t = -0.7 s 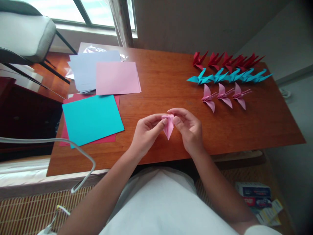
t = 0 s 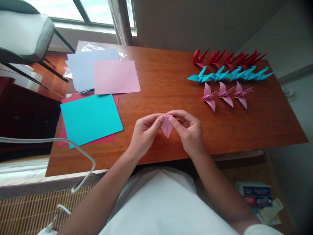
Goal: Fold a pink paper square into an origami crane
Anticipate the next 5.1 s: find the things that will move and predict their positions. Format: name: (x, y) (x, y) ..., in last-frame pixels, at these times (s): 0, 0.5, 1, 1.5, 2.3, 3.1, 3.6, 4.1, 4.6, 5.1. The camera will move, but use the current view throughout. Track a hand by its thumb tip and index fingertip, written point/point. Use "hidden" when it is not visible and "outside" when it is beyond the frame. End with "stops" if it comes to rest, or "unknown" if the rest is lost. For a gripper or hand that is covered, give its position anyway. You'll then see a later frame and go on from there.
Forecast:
pink origami crane: (167, 126) (167, 127) (165, 126) (168, 125) (169, 124) (169, 124) (169, 123) (169, 124) (167, 124) (171, 116)
left hand: (167, 118)/(171, 116) (168, 118)/(171, 118) (167, 117)/(169, 118) (173, 124)/(173, 128) (174, 124)/(174, 127) (178, 128)/(173, 130) (175, 125)/(170, 129) (171, 121)/(168, 129) (162, 114)/(171, 126) (179, 131)/(174, 124)
right hand: (169, 119)/(168, 115) (168, 117)/(168, 116) (167, 116)/(166, 115) (168, 117)/(166, 115) (171, 115)/(167, 119) (173, 118)/(176, 125) (173, 129)/(171, 117) (173, 131)/(172, 119) (174, 126)/(172, 125) (174, 123)/(175, 122)

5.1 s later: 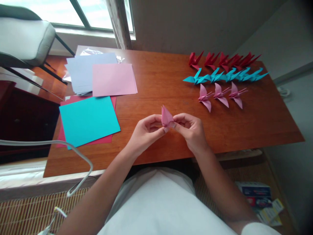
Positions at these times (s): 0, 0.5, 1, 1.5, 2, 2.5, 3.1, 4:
pink origami crane: (166, 117) (166, 114) (168, 119) (169, 124) (170, 130) (168, 126) (167, 123) (169, 125)
left hand: (173, 131)/(169, 124) (170, 126)/(162, 121) (168, 125)/(168, 125) (175, 131)/(172, 131) (178, 139)/(172, 138) (174, 132)/(168, 134) (173, 132)/(170, 133) (176, 133)/(173, 135)
right hand: (168, 123)/(171, 122) (167, 122)/(169, 121) (166, 123)/(166, 120) (169, 121)/(170, 124) (169, 114)/(170, 117) (179, 108)/(169, 109) (169, 119)/(170, 121) (168, 115)/(170, 122)

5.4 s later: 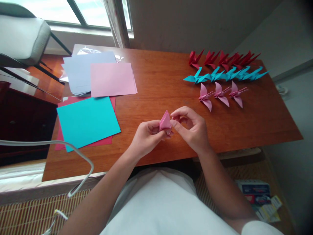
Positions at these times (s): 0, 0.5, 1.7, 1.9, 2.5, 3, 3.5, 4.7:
pink origami crane: (165, 121) (165, 121) (170, 126) (169, 124) (172, 127) (175, 125) (173, 126) (170, 127)
left hand: (173, 133)/(173, 131) (174, 132)/(174, 130) (167, 129)/(171, 128) (165, 128)/(168, 128) (169, 133)/(173, 131) (172, 131)/(176, 134) (167, 131)/(171, 131) (165, 128)/(171, 126)
right hand: (171, 121)/(172, 119) (168, 124)/(168, 120) (175, 126)/(172, 129) (176, 126)/(172, 127) (175, 129)/(175, 128) (178, 128)/(178, 128) (175, 125)/(177, 125) (176, 128)/(176, 129)

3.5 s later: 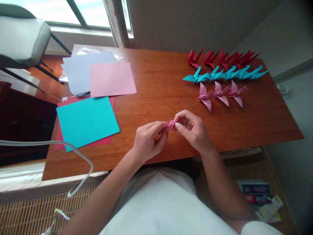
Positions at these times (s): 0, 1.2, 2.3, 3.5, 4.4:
pink origami crane: (172, 125) (169, 127) (168, 120) (167, 123) (166, 124)
left hand: (166, 131)/(170, 130) (164, 128)/(170, 125) (162, 125)/(165, 119) (162, 125)/(162, 127) (163, 126)/(166, 130)
right hand: (174, 124)/(175, 125) (174, 128)/(174, 128) (174, 123)/(167, 120) (172, 126)/(166, 116) (170, 124)/(169, 125)

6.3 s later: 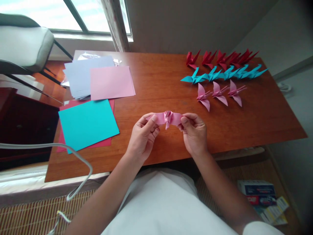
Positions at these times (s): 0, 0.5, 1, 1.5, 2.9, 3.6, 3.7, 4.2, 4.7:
pink origami crane: (168, 118) (170, 116) (171, 125) (168, 117) (169, 131) (170, 133) (170, 134) (171, 135) (167, 127)
left hand: (158, 116)/(155, 116) (155, 114)/(154, 112) (162, 119)/(161, 114) (153, 116)/(151, 112) (155, 119)/(152, 123) (162, 122)/(155, 127) (162, 122)/(155, 127) (165, 124)/(157, 129) (157, 117)/(155, 120)
right hand: (181, 117)/(184, 117) (183, 114)/(184, 113) (179, 117)/(180, 115) (181, 113)/(182, 111) (177, 116)/(183, 124) (175, 118)/(182, 126) (175, 118)/(182, 126) (175, 118)/(181, 126) (182, 110)/(179, 118)

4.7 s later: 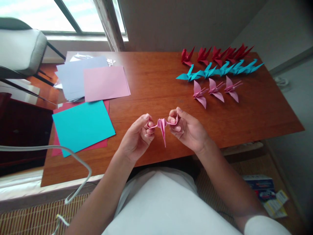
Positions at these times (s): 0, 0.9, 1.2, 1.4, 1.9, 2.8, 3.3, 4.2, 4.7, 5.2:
pink origami crane: (162, 126) (163, 118) (166, 120) (167, 123) (165, 125) (165, 121) (165, 122) (163, 115) stops
left hand: (152, 116)/(150, 119) (154, 122)/(151, 124) (159, 123)/(156, 125) (166, 129)/(164, 133) (162, 131)/(161, 136) (154, 126)/(157, 133) (153, 129)/(155, 138) (146, 118)/(150, 120) (147, 115)/(146, 119) (146, 115)/(145, 121)
right hand: (176, 108)/(174, 117) (183, 106)/(176, 114) (176, 111)/(173, 117) (172, 114)/(171, 119) (173, 113)/(175, 123) (181, 114)/(173, 120) (177, 111)/(176, 118) (177, 112)/(176, 113) (183, 112)/(180, 114) (184, 112)/(181, 114)

